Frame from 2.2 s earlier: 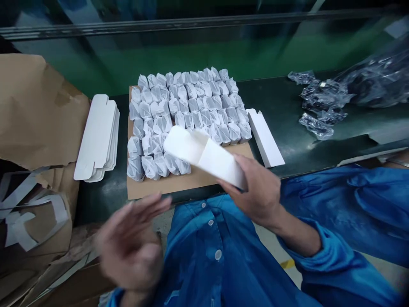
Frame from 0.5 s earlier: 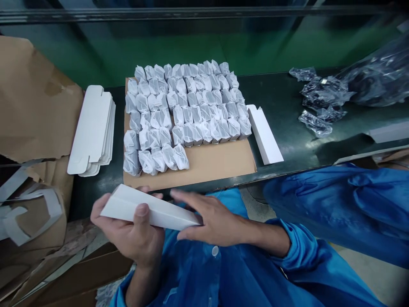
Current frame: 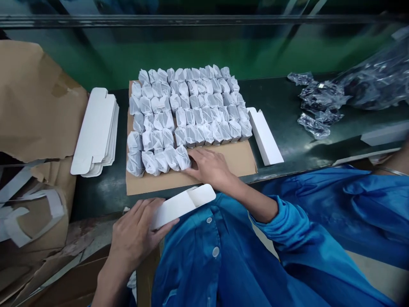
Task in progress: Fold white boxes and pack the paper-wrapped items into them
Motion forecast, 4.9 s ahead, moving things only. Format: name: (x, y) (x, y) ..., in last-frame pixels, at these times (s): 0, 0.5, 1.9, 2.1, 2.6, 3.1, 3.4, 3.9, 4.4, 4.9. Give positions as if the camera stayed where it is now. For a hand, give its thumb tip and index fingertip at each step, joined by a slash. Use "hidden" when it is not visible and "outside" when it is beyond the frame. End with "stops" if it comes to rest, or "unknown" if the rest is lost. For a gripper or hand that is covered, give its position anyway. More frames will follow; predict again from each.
white carton box: (178, 206) (173, 203) (184, 213) (183, 206) (244, 167) (298, 126) (298, 126) (298, 126) hidden hidden
white carton box: hidden hidden hidden hidden hidden hidden (96, 124) (143, 158) (201, 191) (204, 193)
paper-wrapped item: (183, 158) (204, 157) (214, 198) (208, 189) hidden hidden hidden hidden hidden hidden
left hand: (176, 215)/(164, 200) (170, 215)/(159, 191) (191, 213)/(215, 217) (191, 210)/(212, 207) (239, 186)/(249, 162) (180, 172)/(179, 156) (104, 150)/(100, 146) (172, 209)/(138, 191) (170, 199)/(177, 187) (165, 191)/(172, 184)
right hand: (186, 164)/(189, 154) (209, 166)/(207, 149) (221, 202)/(210, 192) (221, 209)/(205, 190) (250, 155)/(235, 132) unknown

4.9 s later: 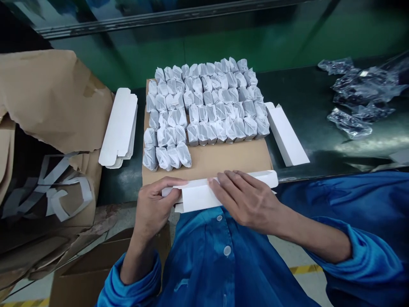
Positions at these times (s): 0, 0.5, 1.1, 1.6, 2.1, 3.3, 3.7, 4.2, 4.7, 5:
white carton box: (214, 192) (184, 181) (198, 210) (195, 203) (169, 196) (203, 178) (201, 178) (199, 179) (324, 140) (312, 132)
paper-wrapped item: (184, 155) (184, 155) (184, 155) (184, 155) (184, 155) (255, 153) (250, 169) (244, 167) hidden hidden
left hand: (177, 187)/(183, 180) (205, 184)/(172, 162) (206, 202)/(201, 190) (206, 202)/(185, 172) (164, 200)/(133, 181) (228, 176)/(239, 160) (228, 180)/(241, 181) (228, 181)/(244, 176) (290, 192)/(302, 167) (301, 168)/(309, 147)
right hand: (224, 193)/(211, 179) (202, 214)/(200, 179) (205, 181)/(205, 181) (200, 200)/(192, 194) (196, 215)/(187, 189) (260, 160)/(258, 148) (258, 174)/(247, 162) (246, 172)/(244, 153) (338, 117)/(330, 91) (313, 105)/(300, 98)

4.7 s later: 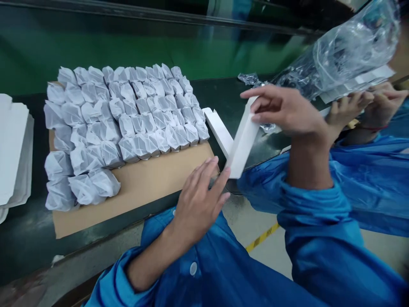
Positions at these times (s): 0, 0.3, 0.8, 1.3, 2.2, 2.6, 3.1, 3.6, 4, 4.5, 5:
white carton box: (219, 132) (223, 134) (245, 132) stops
white carton box: (243, 139) (240, 131) (249, 129) (249, 129) (249, 129) (249, 129) (249, 129) (249, 129) hidden hidden hidden
white carton box: hidden hidden hidden outside (159, 212) (154, 166) (121, 199) (138, 223) (139, 234) (138, 231) (133, 241)
left hand: (227, 189)/(230, 165) (237, 162)/(239, 144) (136, 180)/(135, 166) outside (119, 230)/(129, 219) (54, 270)/(28, 228) (162, 214)/(93, 185) (158, 224)/(134, 205) (158, 221)/(140, 199) (162, 220)/(139, 201) (164, 229)/(97, 211)
right hand: (246, 120)/(238, 99) (236, 110)/(227, 103) (162, 171)/(149, 166) outside (168, 217)/(149, 197) (174, 186)/(163, 166) (131, 236)/(119, 197) (156, 195)/(144, 180) (126, 214)/(131, 204) (129, 210)/(123, 206) (126, 228)/(118, 226)

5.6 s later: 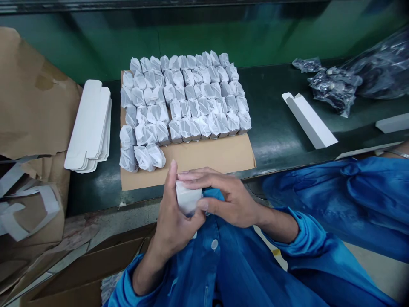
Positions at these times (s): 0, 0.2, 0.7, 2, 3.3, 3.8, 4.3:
white carton box: (189, 200) (192, 205) (160, 196) (173, 169) (148, 187) (215, 165) (279, 133)
paper-wrapped item: (157, 156) (157, 156) (157, 156) (244, 138) (191, 178) hidden hidden
left hand: (201, 200)/(175, 163) (205, 201)/(182, 163) (170, 205)/(158, 188) (178, 177)/(177, 156) (172, 188)/(187, 190) (168, 190)/(156, 178) (92, 146)/(92, 147)
right hand: (194, 202)/(183, 192) (198, 202)/(186, 194) (175, 200)/(164, 187) (244, 144)/(244, 135) (196, 180)/(185, 167) (233, 143)/(230, 116) (261, 105)/(264, 91)

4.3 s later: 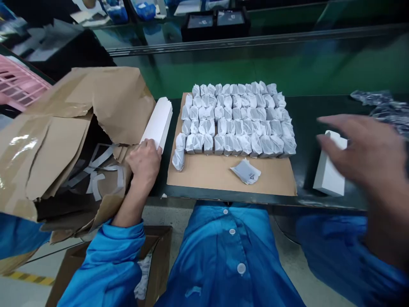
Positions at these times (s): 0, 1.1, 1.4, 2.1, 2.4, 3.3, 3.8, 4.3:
white carton box: (157, 125) (241, 206) (249, 172) (228, 212) (228, 208) (225, 216) (227, 213) (211, 204)
left hand: (158, 144)/(155, 145) (210, 198)/(213, 196) (207, 212)/(196, 179) (233, 209)/(225, 193) (237, 207)/(227, 186) (226, 209)/(222, 190) (224, 205)/(213, 193) (205, 189)/(195, 183)
right hand: (315, 134)/(318, 122) (244, 218)/(236, 197) (251, 200)/(258, 174) (241, 171)/(238, 181) (231, 193)/(227, 186) (228, 203)/(221, 195) (230, 204)/(222, 193) (221, 223)/(211, 198)

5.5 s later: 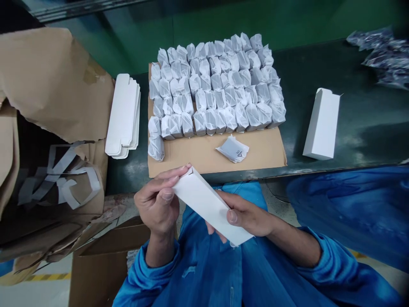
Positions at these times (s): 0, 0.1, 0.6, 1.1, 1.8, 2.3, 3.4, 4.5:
white carton box: (213, 206) (212, 206) (213, 211) (203, 176) (209, 168) (212, 172) (345, 112) (345, 112)
white carton box: hidden hidden hidden hidden hidden hidden (120, 103) (227, 176)
paper-wrapped item: (233, 149) (233, 149) (233, 149) (233, 149) (248, 143) (270, 157) hidden hidden
left hand: (171, 189)/(176, 180) (174, 186)/(176, 180) (179, 200)/(182, 189) (198, 185)/(196, 165) (226, 174)/(245, 162) (228, 178)/(249, 180) (134, 129)/(126, 119) (196, 168)/(197, 159)
right hand: (228, 219)/(203, 213) (225, 220)/(204, 212) (225, 215)/(203, 214) (211, 178)/(203, 172) (252, 155)/(254, 139) (276, 166)/(275, 152) unknown

